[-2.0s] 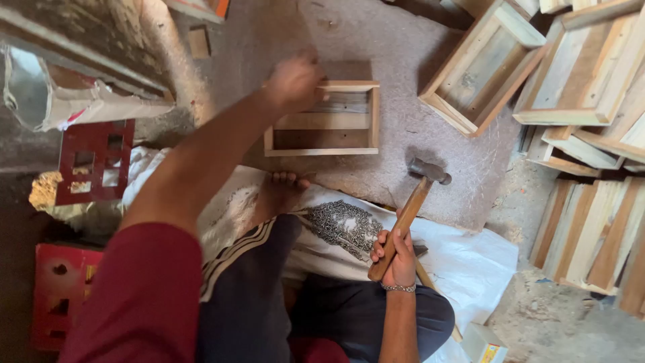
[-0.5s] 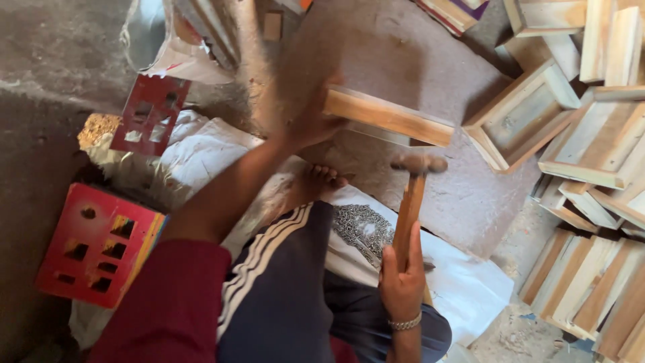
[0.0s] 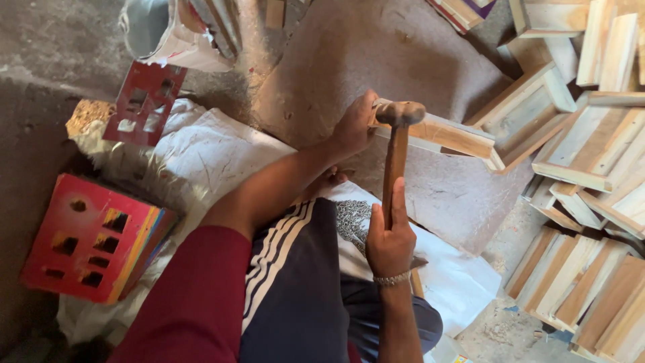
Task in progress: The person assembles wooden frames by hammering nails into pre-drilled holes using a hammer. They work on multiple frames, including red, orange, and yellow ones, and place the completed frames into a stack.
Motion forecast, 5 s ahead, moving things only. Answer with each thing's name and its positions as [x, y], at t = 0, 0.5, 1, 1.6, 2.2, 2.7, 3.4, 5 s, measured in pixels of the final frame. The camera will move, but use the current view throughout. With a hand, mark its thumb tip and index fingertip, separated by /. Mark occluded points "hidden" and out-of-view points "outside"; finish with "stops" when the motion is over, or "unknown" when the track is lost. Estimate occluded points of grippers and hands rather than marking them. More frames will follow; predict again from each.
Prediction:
ball-peen hammer with wooden handle: [396, 156] [434, 253] [535, 273] [510, 254] [447, 249] [451, 225] [433, 238] [440, 223]
shallow wooden box frame: [433, 135] [428, 137] [434, 159] [430, 155] [398, 140] [376, 147] stops
bright red panel with cutouts: [85, 238] [85, 238] [85, 238] [85, 238] [85, 238] [85, 238] [214, 212] [386, 131]
left hand: [374, 123]/[376, 107] [396, 121]/[401, 108] [448, 145]/[445, 144] [447, 146]/[444, 144] [398, 106]/[385, 101] [183, 247]/[190, 234] [237, 264]/[223, 251] [348, 83]/[343, 91]
right hand: [376, 210]/[401, 182] [399, 280]/[433, 265] [460, 288]/[510, 284] [448, 275]/[493, 269] [423, 268]/[448, 255] [418, 244]/[439, 234] [403, 252]/[428, 242] [398, 182]/[406, 165]

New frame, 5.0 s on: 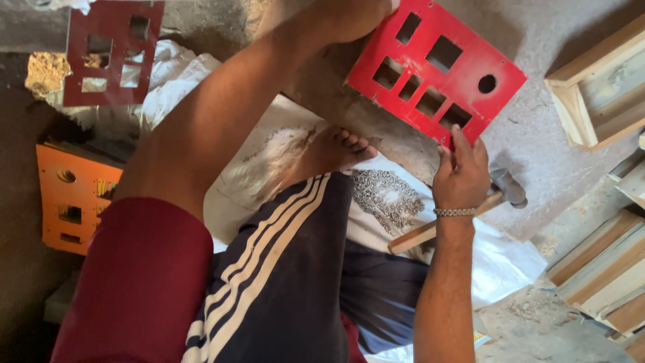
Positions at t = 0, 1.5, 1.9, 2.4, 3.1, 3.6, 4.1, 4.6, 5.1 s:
ball-peen hammer with wooden handle: [489, 204] [458, 218] [454, 219] [461, 219] [472, 224] [485, 199] [498, 136] [501, 134] [510, 134]
bright red panel with cutouts: [437, 75] [419, 89] stops
left hand: outside/[384, 10] [360, 200]/[359, 197] [351, 205]/[354, 202] [416, 182]/[427, 177] [475, 58]/[460, 61] [472, 67]/[483, 65] [481, 69]/[481, 53] [481, 69]/[478, 59] [480, 68]/[477, 61]
right hand: [442, 146]/[456, 125] [413, 243]/[443, 239] [405, 233]/[413, 223] [408, 232]/[414, 221] [432, 250]/[427, 229] [428, 236]/[470, 226] [447, 189]/[487, 170] [449, 186]/[488, 167] [450, 187]/[492, 168]

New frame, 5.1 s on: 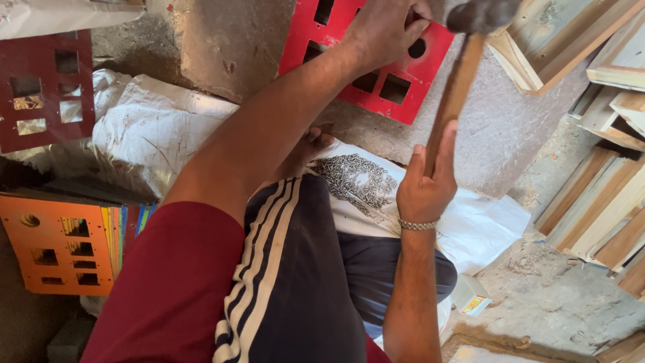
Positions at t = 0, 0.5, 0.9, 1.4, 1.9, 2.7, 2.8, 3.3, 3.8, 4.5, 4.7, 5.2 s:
ball-peen hammer with wooden handle: [460, 81] [599, 225] [478, 102] [437, 178] [435, 174] [448, 172] [455, 167] [405, 77] [384, 28] [396, 24] [381, 36] [369, 28]
left hand: [425, 23]/[421, 16] [415, 19]/outside [410, 19]/outside [372, 178]/[379, 170] [356, 185]/[352, 182] outside outside outside outside outside outside outside
right hand: [418, 147]/[454, 119] [498, 184]/[556, 193] [422, 158]/[462, 140] [413, 211]/[413, 196] [418, 205]/[407, 188] [414, 202]/[423, 185] [410, 198]/[423, 184] [373, 140]/[413, 104] [367, 103]/[394, 62] [372, 104]/[401, 64] [366, 110]/[396, 67] [358, 96]/[377, 54]

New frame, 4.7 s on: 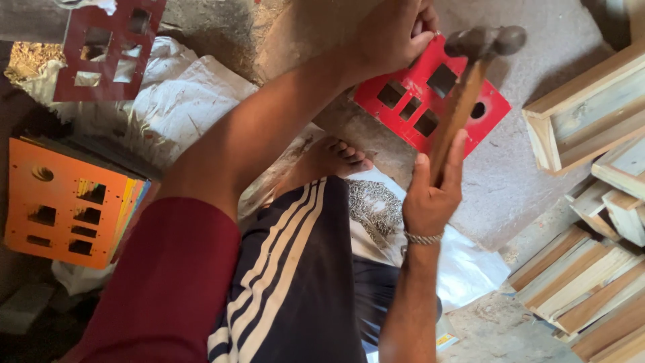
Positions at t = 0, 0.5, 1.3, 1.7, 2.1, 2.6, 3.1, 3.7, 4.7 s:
ball-peen hammer with wooden handle: [465, 98] [450, 85] [442, 88] [407, 209] [458, 173] [465, 196] [435, 212] [430, 220] [477, 169]
shallow wooden box frame: hidden hidden hidden [431, 110] [444, 93] [418, 98] [395, 124] [442, 117] [456, 89]
bright red panel with cutouts: [432, 102] [432, 102] [432, 102] [432, 106] [448, 87] [420, 91] [400, 120] [463, 151] [457, 123]
left hand: [435, 34]/[433, 22] [423, 25]/[427, 3] [418, 25]/outside [431, 30]/[445, 5] [387, 107]/[374, 106] [446, 93]/[455, 69] [422, 99]/[410, 78] [432, 136]/[470, 93] [443, 99]/[453, 77]
right hand: [427, 154]/[470, 128] [418, 138]/[449, 109] [408, 144]/[441, 118] [376, 235]/[408, 220] [425, 200]/[462, 185] [427, 220]/[464, 211] [402, 237]/[434, 226] [396, 245]/[430, 234] [436, 220]/[481, 203]

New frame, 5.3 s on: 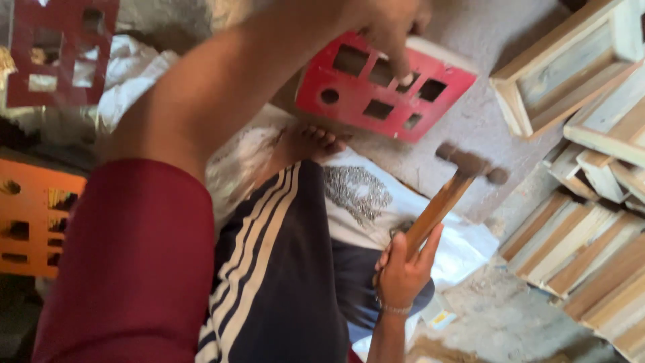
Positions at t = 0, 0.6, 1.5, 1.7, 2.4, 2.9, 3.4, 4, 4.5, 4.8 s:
ball-peen hammer with wooden handle: [441, 204] [407, 203] [403, 198] [404, 197] [431, 186] [446, 99] [444, 91] [532, 160] [433, 110] [420, 187]
shallow wooden box frame: [393, 73] [370, 73] stops
bright red panel with cutouts: [385, 87] [367, 62] stops
left hand: [405, 78]/[409, 44] [338, 206]/[339, 199] [398, 74]/[400, 73] [420, 32]/[430, 26] [418, 43]/[423, 42] [415, 40]/[435, 5] [414, 37]/outside [404, 34]/outside [406, 38]/outside [408, 131]/[419, 119]
right hand: [398, 237]/[440, 222] [388, 229]/[409, 214] [380, 224]/[404, 207] [382, 224]/[405, 206] [392, 215]/[430, 200] [411, 153]/[447, 128] [411, 146]/[446, 118] [448, 162]/[503, 166] [396, 157]/[431, 138] [385, 213]/[422, 200]

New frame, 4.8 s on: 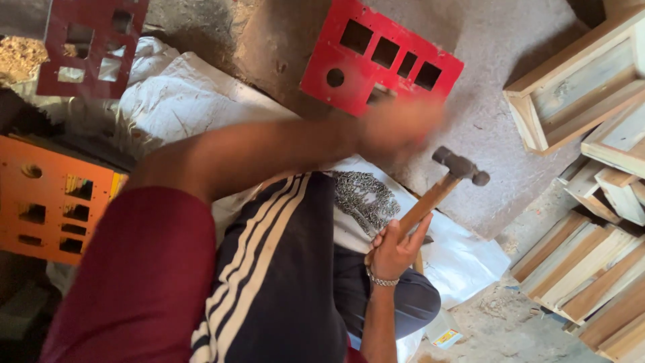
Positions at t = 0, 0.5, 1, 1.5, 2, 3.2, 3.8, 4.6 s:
ball-peen hammer with wooden handle: [430, 200] [427, 213] [429, 213] [429, 211] [430, 211] [427, 176] [418, 85] [405, 59]
left hand: [422, 143]/[434, 132] [352, 199]/[352, 194] [353, 199]/[352, 195] [366, 198]/[365, 195] [392, 75]/[385, 78] unknown
right hand: [393, 223]/[431, 213] [399, 231]/[427, 221] [401, 229]/[430, 217] [400, 229]/[429, 218] [400, 229]/[429, 218] [383, 213]/[423, 195] [387, 144]/[425, 115] [384, 122]/[415, 88]

